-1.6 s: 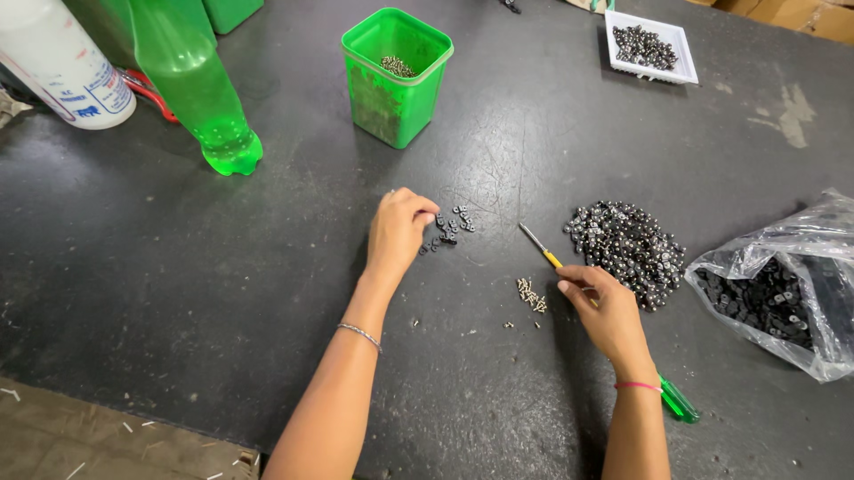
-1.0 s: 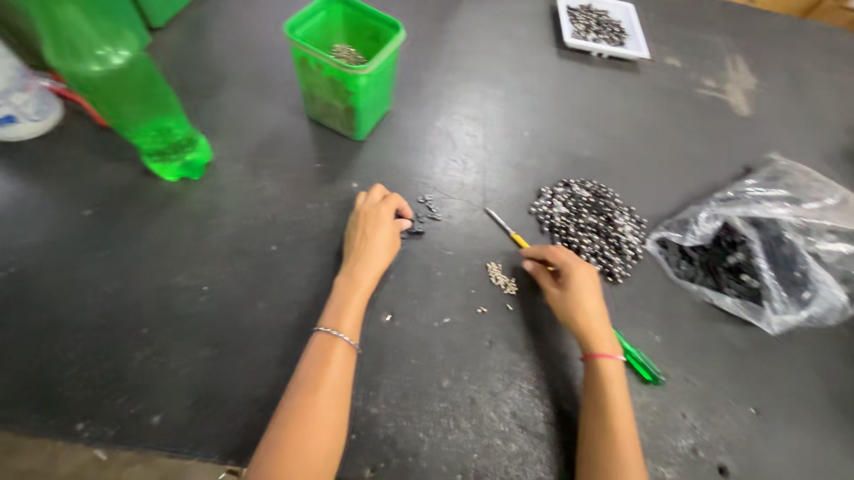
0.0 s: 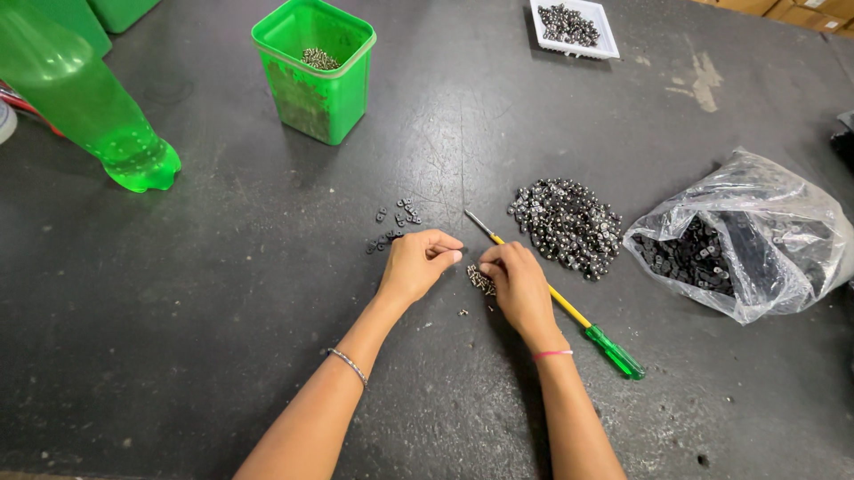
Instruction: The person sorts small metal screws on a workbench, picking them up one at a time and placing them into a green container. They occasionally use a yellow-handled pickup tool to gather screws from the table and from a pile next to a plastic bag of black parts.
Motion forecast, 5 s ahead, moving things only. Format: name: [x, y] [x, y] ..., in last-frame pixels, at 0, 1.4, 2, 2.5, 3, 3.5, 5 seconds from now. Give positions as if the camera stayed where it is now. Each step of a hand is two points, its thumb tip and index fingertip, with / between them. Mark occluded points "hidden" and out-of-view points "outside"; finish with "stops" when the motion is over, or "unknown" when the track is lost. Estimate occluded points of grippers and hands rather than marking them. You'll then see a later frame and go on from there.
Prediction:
small black plastic clip: [463, 249] [465, 243] [428, 229] [450, 247] [462, 251] [464, 256] hidden
left hand: [457, 253]/[456, 244] [461, 247]/[461, 239] [429, 234]/[430, 228] [449, 255]/[450, 244] [457, 259]/[454, 252] [459, 265]/[457, 261] [354, 207]/[351, 202]
right hand: [485, 265]/[487, 260] [475, 245]/[473, 237] [451, 266]/[450, 256] [474, 254]/[477, 248] [470, 253]/[475, 249] [473, 258]/[471, 250] [503, 241]/[505, 231]

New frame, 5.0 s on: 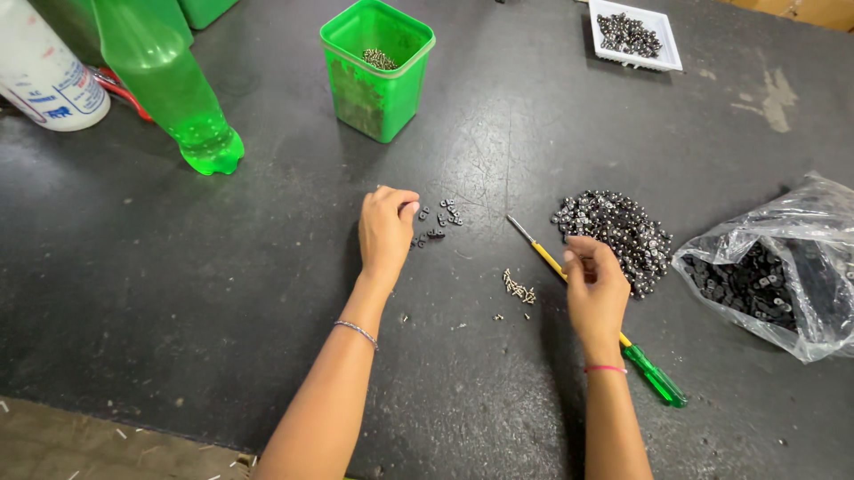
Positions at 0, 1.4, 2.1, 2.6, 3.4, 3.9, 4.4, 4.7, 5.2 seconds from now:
small black plastic clip: hidden hidden hidden hidden [518, 248] [520, 252] [539, 256] stops
left hand: [415, 204]/[414, 199] [439, 227]/[443, 221] [447, 229]/[440, 220] [460, 218]/[449, 212] [508, 253]/[512, 241] [513, 256]/[513, 245] [531, 262]/[528, 255] [532, 262]/[529, 255] [534, 263]/[535, 258]
right hand: [570, 253]/[572, 243] [542, 264]/[539, 253] [555, 304]/[553, 283] [533, 284]/[533, 273] [554, 287]/[554, 274] [548, 282]/[543, 269] [555, 270]/[561, 264] [551, 265]/[559, 260] [553, 265]/[556, 253]

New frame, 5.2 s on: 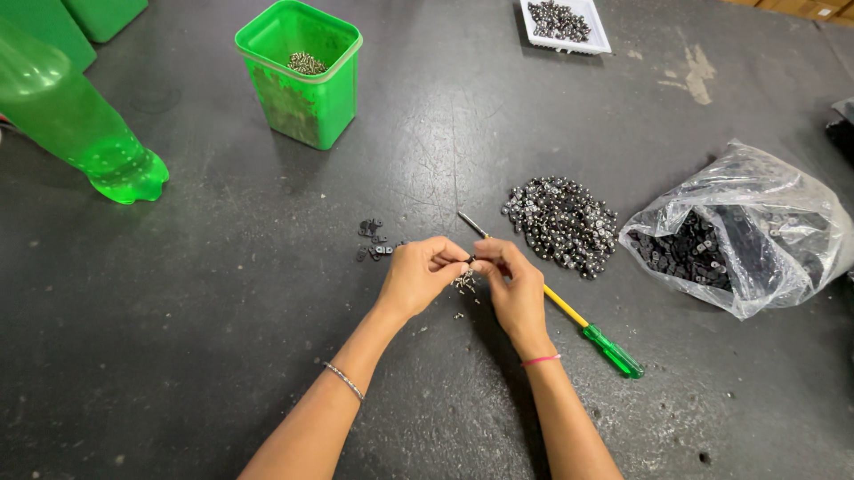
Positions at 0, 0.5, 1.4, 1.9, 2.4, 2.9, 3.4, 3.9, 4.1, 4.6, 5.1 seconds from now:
small black plastic clip: [471, 259] [476, 262] [447, 231] [447, 234] [451, 234] [480, 254] [481, 259] [486, 262] [487, 263] [452, 231] [429, 219]
left hand: [463, 263]/[463, 258] [468, 268]/[468, 262] [437, 233]/[446, 226] [443, 238]/[449, 236] [447, 240]/[451, 238] [470, 257]/[472, 255] [471, 262]/[472, 258] [482, 270]/[481, 262] [484, 271]/[489, 255] [447, 238]/[453, 227] [422, 222]/[432, 214]
right hand: [479, 262]/[481, 252] [486, 263]/[482, 259] [473, 273]/[474, 267] [489, 260]/[492, 254] [483, 260]/[486, 257] [490, 259]/[495, 254] [490, 261]/[494, 251] [494, 261]/[492, 260] [496, 261]/[490, 259] [524, 266]/[531, 264] [501, 268]/[505, 259]

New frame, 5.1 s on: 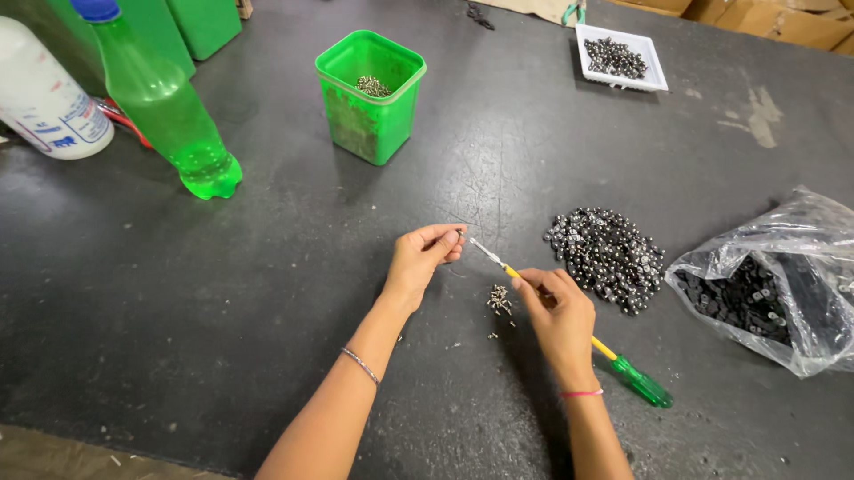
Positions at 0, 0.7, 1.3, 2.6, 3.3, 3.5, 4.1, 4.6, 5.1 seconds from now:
yellow screwdriver with green handle: [570, 321] [567, 321] [569, 322] [584, 321] [586, 321] [588, 318] stops
small black plastic clip: [460, 233] [463, 238] [462, 238] [469, 251] stops
left hand: [454, 235]/[464, 229] [459, 238]/[466, 232] [459, 241]/[466, 235] [464, 253]/[470, 248] stops
right hand: [519, 282]/[525, 274] [514, 283]/[522, 276] [516, 287]/[526, 281] [534, 289]/[536, 288] [527, 294]/[545, 288] [542, 287]/[543, 289] [534, 289]/[546, 285] [536, 295]/[552, 287] [540, 292]/[553, 285]

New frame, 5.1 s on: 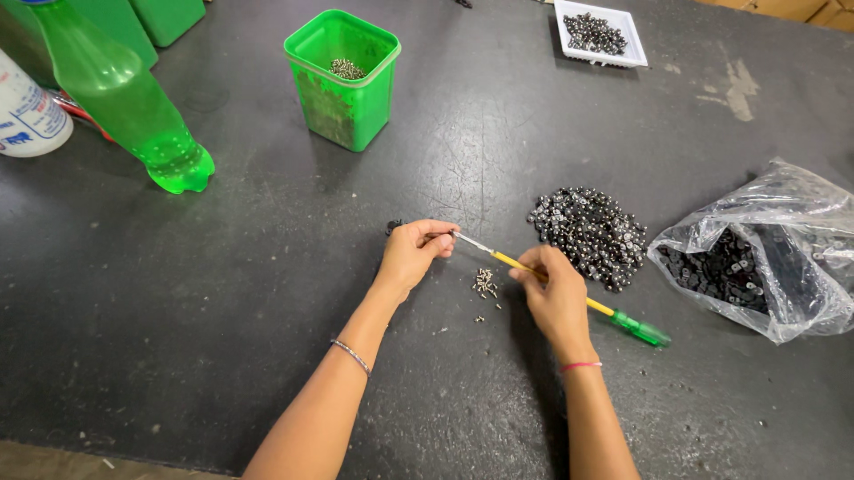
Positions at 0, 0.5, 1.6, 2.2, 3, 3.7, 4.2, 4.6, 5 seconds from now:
yellow screwdriver with green handle: [562, 287] [562, 291] [571, 314] stops
small black plastic clip: [452, 232] [454, 234] [478, 270] hidden hidden hidden hidden hidden hidden
left hand: [449, 237]/[456, 228] [450, 238]/[457, 229] [471, 264]/[480, 248] [451, 238]/[452, 227] [384, 197]/[387, 191] [383, 219]/[381, 214] [423, 243]/[419, 234] [426, 251]/[422, 245] [462, 258]/[459, 249]
right hand: [516, 269]/[527, 262] [517, 266]/[520, 261] [490, 270]/[486, 262] [568, 257]/[566, 245] [547, 268]/[547, 264] [472, 300]/[471, 294] [491, 279]/[483, 270] [503, 280]/[500, 269] [489, 285]/[490, 273]

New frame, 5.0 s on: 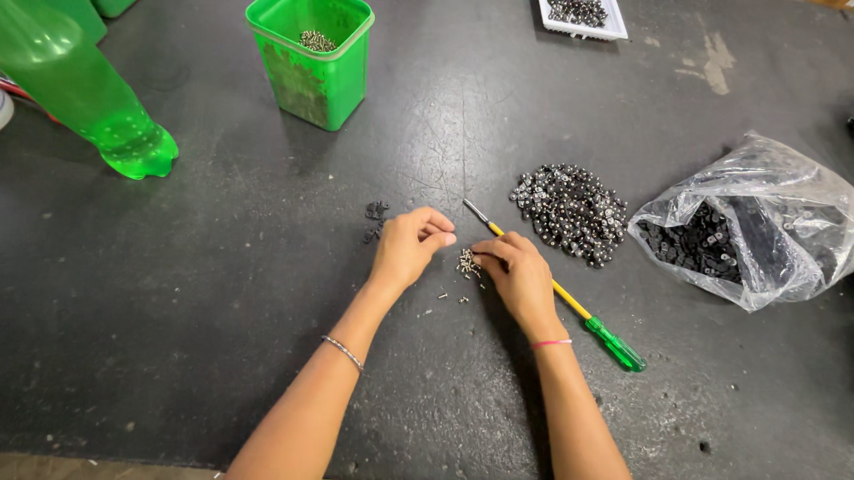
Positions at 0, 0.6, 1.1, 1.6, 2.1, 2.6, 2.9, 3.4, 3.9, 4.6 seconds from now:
small black plastic clip: [452, 233] [455, 239] [456, 235] [462, 235] [472, 237] [476, 239] [477, 243] [482, 247] [486, 248] [458, 217]
left hand: [449, 235]/[447, 226] [450, 242]/[452, 230] [450, 241]/[453, 229] [458, 239]/[459, 229] [466, 244]/[464, 235] [468, 246]/[467, 239] [471, 250]/[470, 243] [475, 251]/[476, 245] [479, 253]/[479, 248] [450, 221]/[449, 215]
right hand: [477, 260]/[477, 249] [471, 263]/[470, 253] [489, 246]/[486, 240] [488, 245]/[489, 236] [492, 243]/[493, 233] [487, 244]/[485, 236] [488, 250]/[485, 241] [492, 251]/[487, 237] [494, 251]/[489, 239] [476, 263]/[468, 248]

